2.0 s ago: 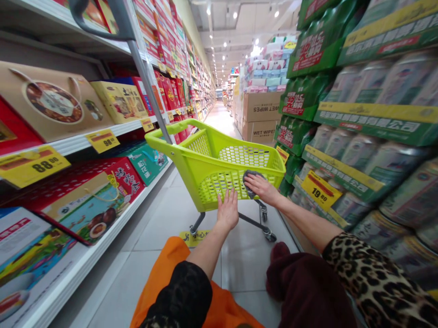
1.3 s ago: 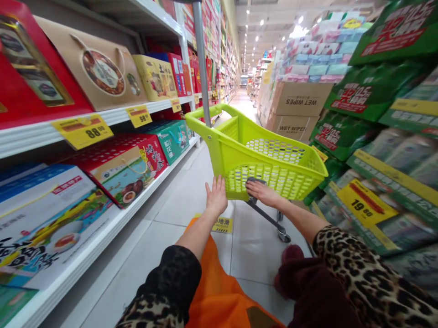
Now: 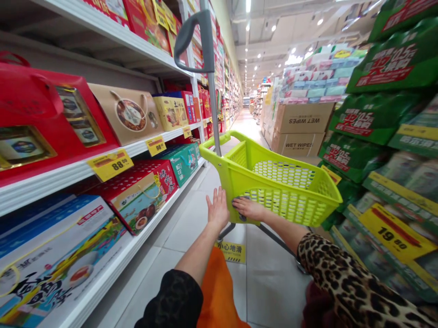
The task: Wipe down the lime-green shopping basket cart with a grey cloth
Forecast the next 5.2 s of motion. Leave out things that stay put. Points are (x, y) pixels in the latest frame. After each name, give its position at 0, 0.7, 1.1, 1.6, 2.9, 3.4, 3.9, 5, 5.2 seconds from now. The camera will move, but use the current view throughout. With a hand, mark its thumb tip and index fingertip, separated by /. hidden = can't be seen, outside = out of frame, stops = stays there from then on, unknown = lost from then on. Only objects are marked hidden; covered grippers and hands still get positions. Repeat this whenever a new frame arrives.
lime-green shopping cart: (268, 185) (262, 184) (263, 185) (269, 187) (265, 187) (266, 182) (268, 179) (282, 177) (286, 178)
grey cloth: (242, 208) (292, 188) (288, 189) (312, 185) (280, 138) (305, 161) (313, 160) (313, 158) (304, 156)
left hand: (224, 209)/(224, 191) (239, 196)/(240, 176) (245, 180)/(249, 165) (250, 182)/(254, 165) (252, 188)/(254, 165) (271, 180)/(274, 156) (254, 173)/(257, 151) (258, 176)/(265, 156) (265, 178)/(270, 157)
right hand: (240, 211)/(234, 211) (294, 190)/(283, 183) (288, 189)/(280, 181) (316, 186)/(304, 180) (283, 145)/(269, 142) (310, 161)/(299, 165) (317, 163)/(313, 165) (313, 161)/(309, 152) (303, 164)/(298, 153)

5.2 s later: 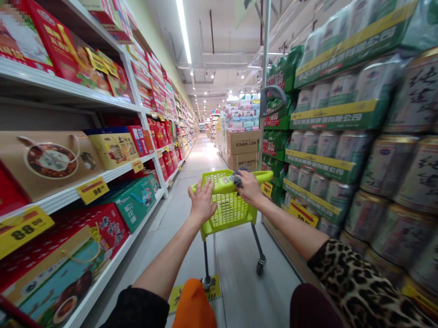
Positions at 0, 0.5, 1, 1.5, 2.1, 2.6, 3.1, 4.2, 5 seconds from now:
lime-green shopping cart: (229, 199) (232, 198) (232, 200) (228, 201) (228, 208) (225, 206) (231, 206) (235, 207) (236, 204)
grey cloth: (237, 179) (242, 179) (247, 179) (257, 183) (263, 190) (262, 189) (258, 191) (258, 192) (236, 203)
left hand: (214, 203)/(215, 184) (213, 201)/(213, 184) (223, 205)/(223, 187) (239, 209)/(236, 187) (250, 214)/(244, 190) (246, 218)/(242, 193) (223, 222)/(223, 200) (211, 227)/(212, 206) (210, 228)/(209, 207)
right hand: (237, 185)/(234, 177) (241, 185)/(237, 176) (247, 185)/(242, 176) (259, 187)/(253, 183) (262, 197)/(258, 189) (260, 196)/(255, 188) (255, 199)/(251, 191) (256, 197)/(252, 191) (236, 204)/(233, 199)

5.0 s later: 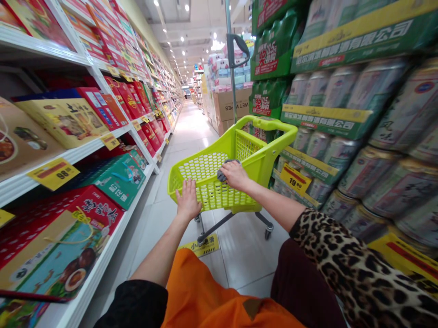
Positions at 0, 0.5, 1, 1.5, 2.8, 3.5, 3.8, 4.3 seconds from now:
grey cloth: (224, 174) (240, 164) (235, 168) (216, 178) (180, 193) (205, 184) (187, 198) (189, 222)
left hand: (198, 201)/(195, 180) (194, 204)/(190, 183) (190, 205)/(190, 184) (190, 206)/(189, 184) (176, 218)/(168, 198) (186, 198)/(177, 185) (180, 195)/(185, 191) (190, 211)/(193, 207)
right hand: (225, 175)/(221, 170) (238, 168)/(233, 164) (237, 170)/(230, 166) (217, 179)/(212, 174) (180, 199)/(173, 195) (209, 184)/(198, 183) (192, 196)/(182, 191) (193, 223)/(182, 208)

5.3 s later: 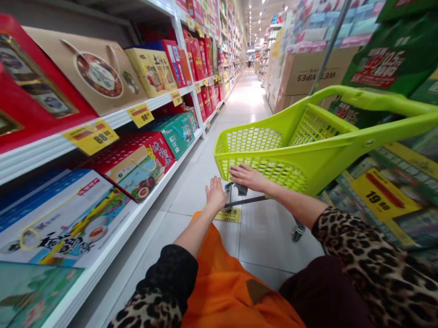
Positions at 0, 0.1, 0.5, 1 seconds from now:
grey cloth: (241, 188) (237, 175) (257, 201) (269, 201)
left hand: (224, 194)/(220, 179) (225, 192)/(220, 177) (233, 199)/(230, 182) (248, 197)/(246, 179)
right hand: (239, 180)/(232, 179) (236, 169)/(227, 167) (251, 190)/(246, 191) (264, 193)/(258, 192)

